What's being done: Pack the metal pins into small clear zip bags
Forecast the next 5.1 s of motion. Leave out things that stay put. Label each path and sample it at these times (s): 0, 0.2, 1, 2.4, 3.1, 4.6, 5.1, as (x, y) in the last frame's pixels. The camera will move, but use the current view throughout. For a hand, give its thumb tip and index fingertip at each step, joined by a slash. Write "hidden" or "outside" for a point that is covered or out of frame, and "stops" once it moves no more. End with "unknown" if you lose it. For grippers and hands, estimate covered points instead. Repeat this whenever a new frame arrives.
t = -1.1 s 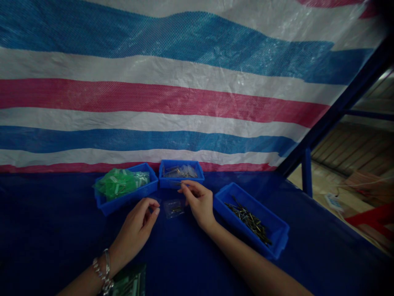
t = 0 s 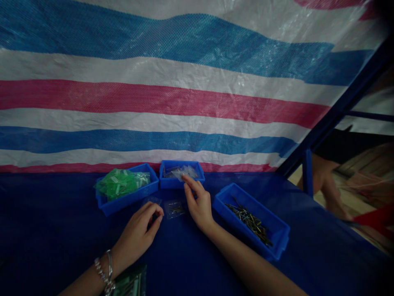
right hand: (188, 186)/(183, 176) (188, 186)/(185, 174) (178, 195)/(177, 174) (177, 199)/(171, 196) (167, 215)/(165, 202) (169, 211)/(169, 208) (169, 211)/(169, 208)

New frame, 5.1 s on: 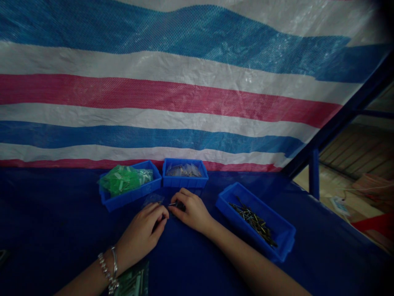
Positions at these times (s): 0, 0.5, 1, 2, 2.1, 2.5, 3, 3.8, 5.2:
small clear zip bag with metal pins: (177, 206) (177, 205) (177, 205) (177, 209) (176, 209) (171, 212) (170, 207) (175, 196) (175, 193)
left hand: (163, 219)/(168, 223) (164, 219)/(169, 222) (165, 219)/(169, 222) (166, 221)/(170, 225) (167, 221)/(170, 223) (170, 218)/(170, 215) (167, 212)/(166, 220) (166, 213)/(168, 218) (165, 215)/(168, 219)
right hand: (171, 209)/(171, 205) (172, 208)/(172, 205) (172, 208)/(172, 205) (173, 209)/(173, 207) (173, 207)/(174, 207) (171, 207)/(174, 208) (168, 213)/(168, 209) (174, 197)/(180, 202) (175, 195)/(176, 197)

